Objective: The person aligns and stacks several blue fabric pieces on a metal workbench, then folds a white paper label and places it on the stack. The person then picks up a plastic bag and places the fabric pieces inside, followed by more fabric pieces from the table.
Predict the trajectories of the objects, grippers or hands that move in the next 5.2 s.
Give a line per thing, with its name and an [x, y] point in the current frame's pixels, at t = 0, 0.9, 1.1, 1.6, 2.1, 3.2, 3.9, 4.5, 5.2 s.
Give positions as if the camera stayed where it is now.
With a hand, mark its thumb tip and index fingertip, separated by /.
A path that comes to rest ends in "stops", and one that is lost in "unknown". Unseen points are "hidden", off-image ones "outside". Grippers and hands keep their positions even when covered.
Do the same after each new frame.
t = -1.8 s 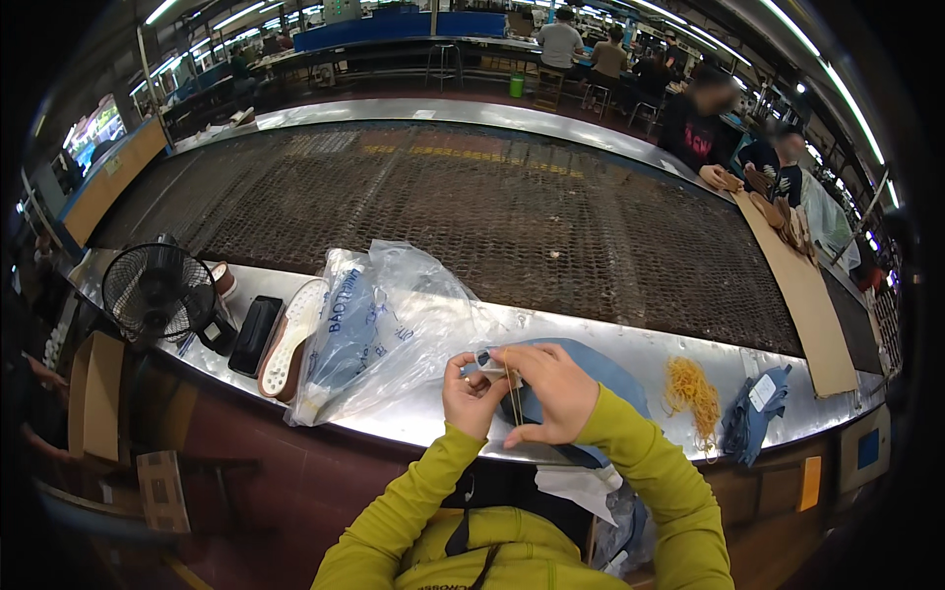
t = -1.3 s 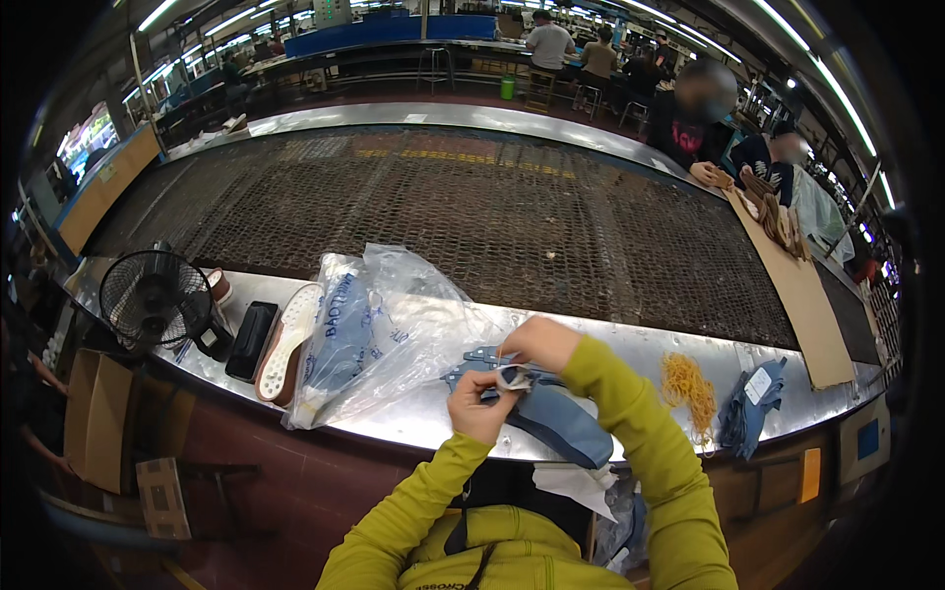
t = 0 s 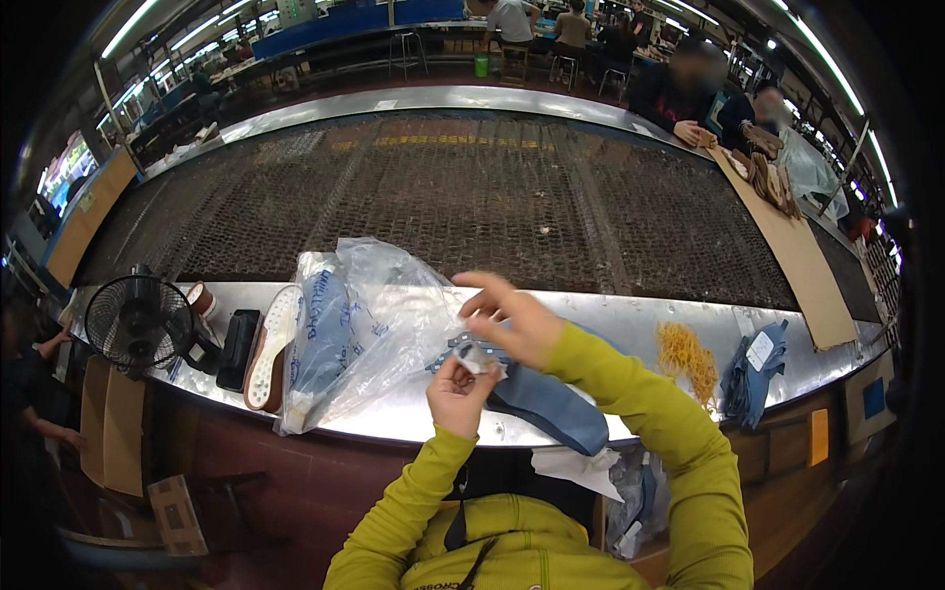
bundle of blue fabric pieces with paper-wrapped ends: [549, 404] [481, 399] [402, 345] [384, 352] stops
curved blue fabric piece: hidden hidden hidden hidden hidden hidden [511, 363] [516, 362] [529, 388]
left hand: [494, 372]/[475, 350] [367, 418]/[376, 407] [319, 430]/[324, 414] [344, 433]/[340, 426] [338, 438]/[330, 435] [509, 387]/[499, 350] [488, 404]/[476, 382] [489, 406]/[468, 391] [465, 440]/[461, 431]
right hand: [476, 333]/[463, 293] [550, 421]/[565, 385] [480, 338]/[476, 301] [463, 296]/[454, 289] [469, 310]/[454, 293] [523, 380]/[513, 336] [540, 378]/[542, 340] [539, 359]/[544, 355] [553, 383]/[550, 355]

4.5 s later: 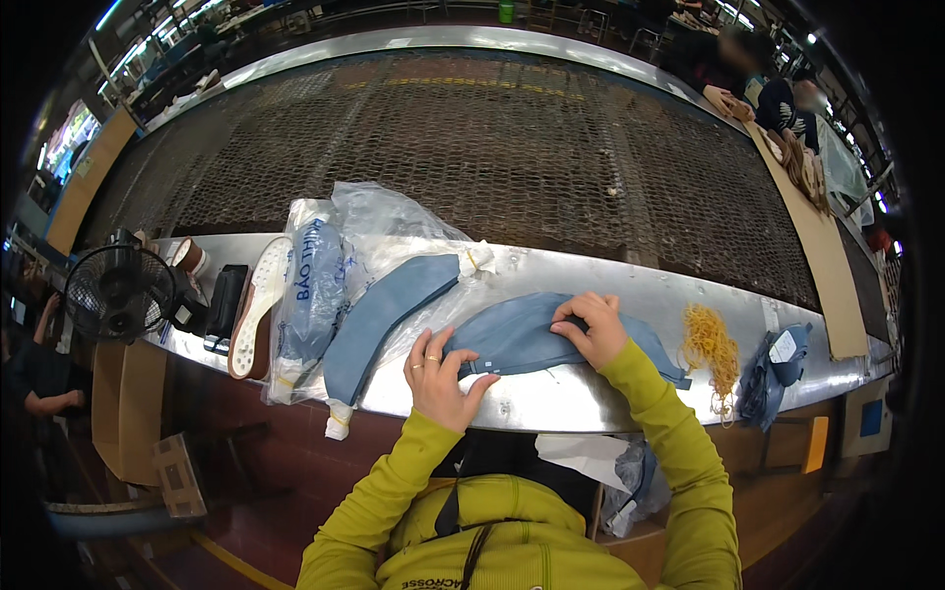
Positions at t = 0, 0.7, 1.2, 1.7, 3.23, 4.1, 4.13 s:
curved blue fabric piece: [529, 332] [538, 363] [543, 378] stops
curved blue fabric piece: hidden [563, 323] [563, 323] [563, 323] [522, 320] stops
left hand: [494, 379]/[472, 361] [465, 416]/[462, 406] [425, 417]/[427, 403] [440, 423]/[439, 401] [479, 358]/[462, 333] [487, 346]/[475, 333] [487, 345]/[477, 334]
right hand: [554, 331]/[560, 327] [567, 359]/[567, 328] [617, 427]/[631, 402] [635, 433]/[644, 421] [533, 310]/[538, 300] [549, 306]/[555, 295] [550, 305]/[555, 294]

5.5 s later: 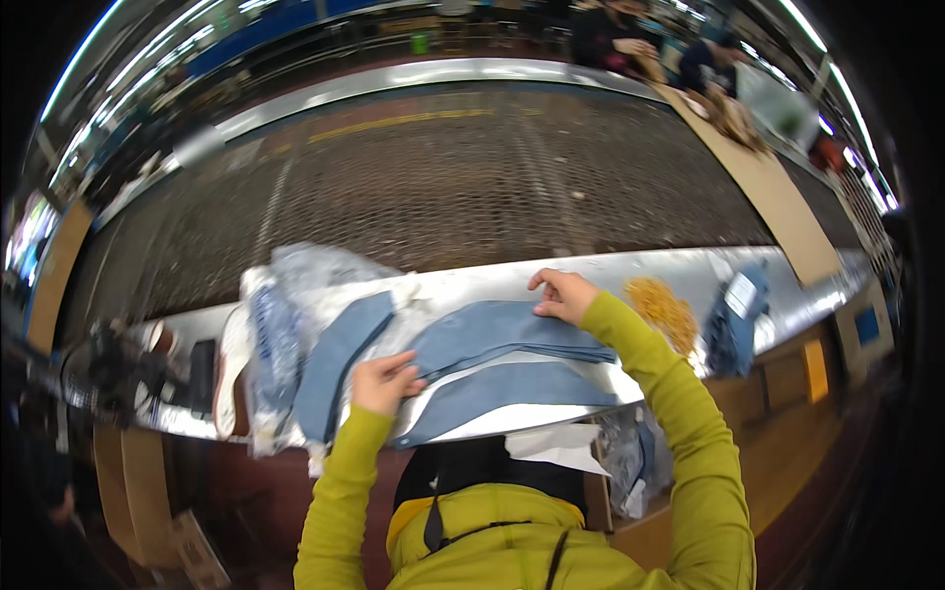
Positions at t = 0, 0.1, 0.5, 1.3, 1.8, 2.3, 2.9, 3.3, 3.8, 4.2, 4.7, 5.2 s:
curved blue fabric piece: [495, 324] [505, 324] [508, 324] [501, 379] [508, 384] [504, 386] [514, 383] stops
left hand: [415, 371]/[414, 354] [408, 374]/[405, 357] [400, 380]/[399, 366] [387, 419]/[391, 407] [399, 444]/[398, 423] [409, 450]/[406, 434] [423, 442]/[420, 425] [420, 367]/[411, 353] [443, 369]/[433, 359] [435, 361]/[426, 358] [403, 363]/[405, 357] [397, 365]/[399, 358]
right hand: [536, 314]/[534, 290] [558, 316]/[557, 297] [596, 355]/[602, 342] [605, 378]/[604, 375] [608, 399]/[607, 391] [610, 408]/[613, 396] [614, 409]/[614, 390] [595, 346]/[599, 328] [608, 328]/[615, 320] [612, 340]/[612, 325] [608, 348]/[609, 343] [619, 358]/[620, 352]

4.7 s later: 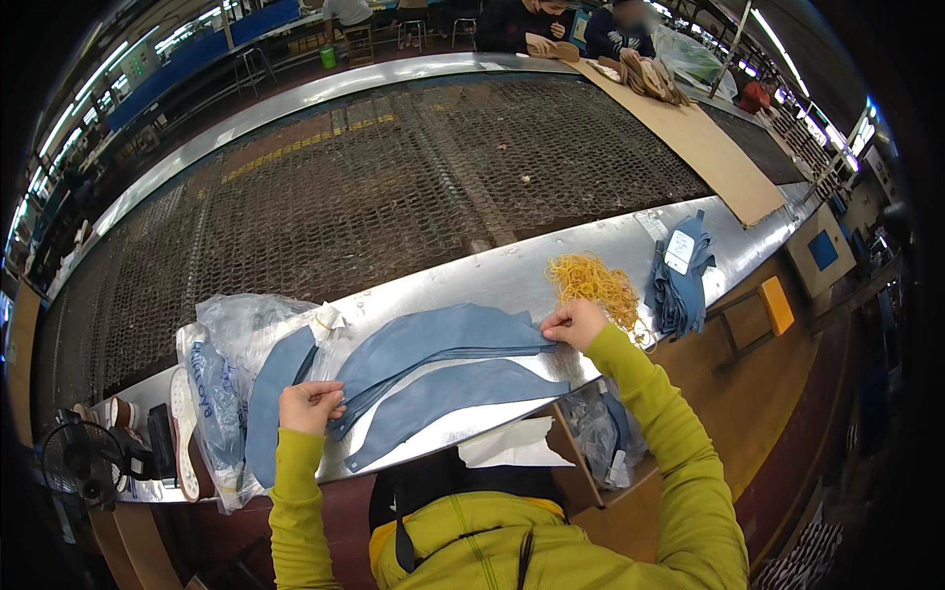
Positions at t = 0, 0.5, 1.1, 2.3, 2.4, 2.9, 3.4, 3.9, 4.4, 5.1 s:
curved blue fabric piece: [440, 329] [436, 338] [452, 387] stops
left hand: [340, 393]/[340, 386] [331, 398]/[332, 390] [356, 461]/[353, 450] [352, 398]/[337, 401] [348, 401]/[335, 404] [348, 402]/[334, 400] [373, 395]/[359, 384] [357, 418]/[334, 389] [349, 413]/[335, 400] [309, 408]/[307, 405]
right hand: [546, 335]/[546, 329] [558, 344]/[559, 338] [565, 385]/[566, 379] [527, 331]/[529, 314] [522, 335]/[526, 318] [517, 331]/[526, 324] [531, 316]/[530, 303] [519, 313]/[519, 308] [514, 317]/[512, 311] [508, 325]/[508, 318]

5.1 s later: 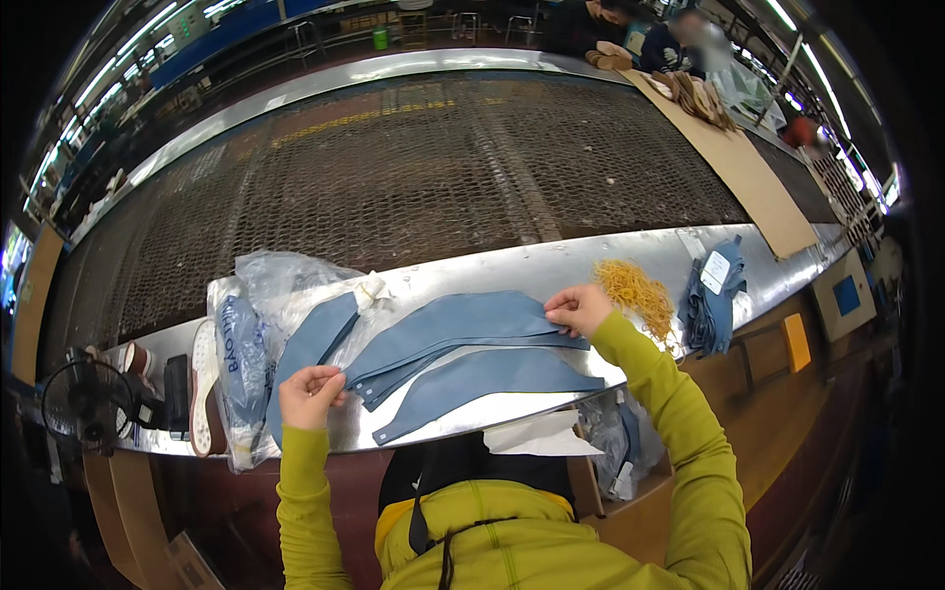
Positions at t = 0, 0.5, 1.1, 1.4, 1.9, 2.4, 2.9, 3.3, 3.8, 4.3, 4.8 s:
curved blue fabric piece: [455, 317] [455, 322] [480, 373] [482, 375] [485, 377] [485, 377] [485, 377] [485, 377] [485, 377] hidden hidden
curved blue fabric piece: hidden hidden [458, 317] [458, 317] [458, 317] [463, 317] [468, 317] [465, 322] [472, 363] [489, 370] [483, 374]
left hand: [340, 375]/[337, 372] [336, 378]/[335, 374] [380, 433]/[380, 425] [387, 437]/[383, 419] [390, 405]/[370, 388] [373, 383]/[362, 374] [355, 379]/[355, 374] [362, 388]/[359, 377] [367, 410]/[370, 399] [400, 442]/[395, 413] [390, 407]/[371, 389]
right hand: [548, 319]/[548, 313] [546, 344]/[553, 335] [590, 380]/[592, 375] [592, 387]/[595, 367] [584, 368]/[589, 348] [562, 328]/[565, 314] [552, 325]/[558, 315] [554, 348]/[560, 337] [579, 354]/[581, 347] [593, 397]/[583, 352] [584, 360]/[583, 330]

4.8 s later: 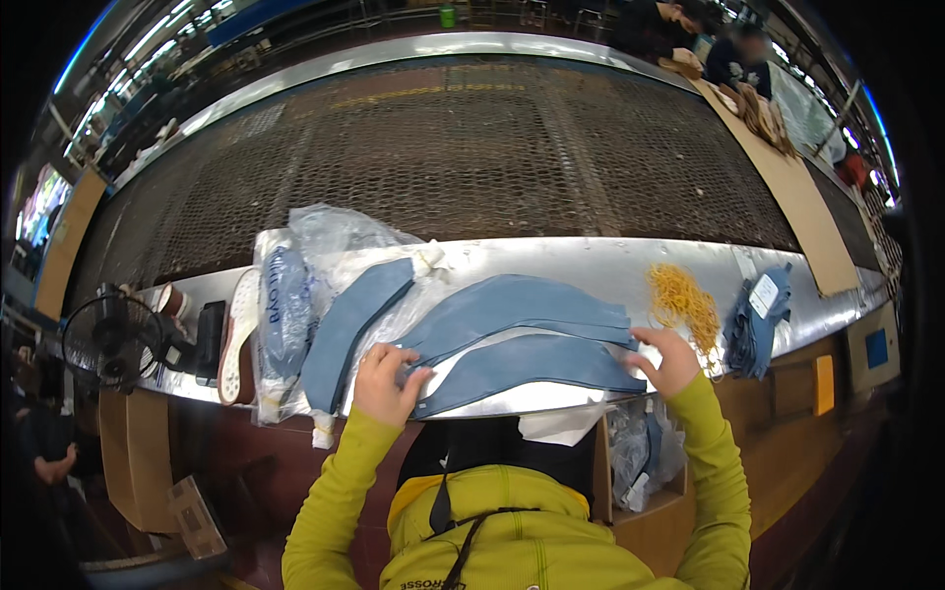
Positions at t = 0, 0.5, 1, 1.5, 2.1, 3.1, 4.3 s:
curved blue fabric piece: [514, 299] [511, 301] [510, 300] [506, 300] [517, 301] [529, 351] [519, 359]
left hand: [431, 379]/[414, 357] [429, 361]/[418, 346] [415, 342]/[417, 344] [409, 338]/[411, 343] [405, 344]/[402, 343] [418, 398]/[417, 389] [409, 344]/[399, 333]
right hand: [630, 361]/[633, 330] [609, 325]/[619, 313] [611, 308]/[613, 299] [610, 301]/[609, 292] [610, 310]/[610, 304] [631, 368]/[630, 362] [607, 331]/[613, 305]

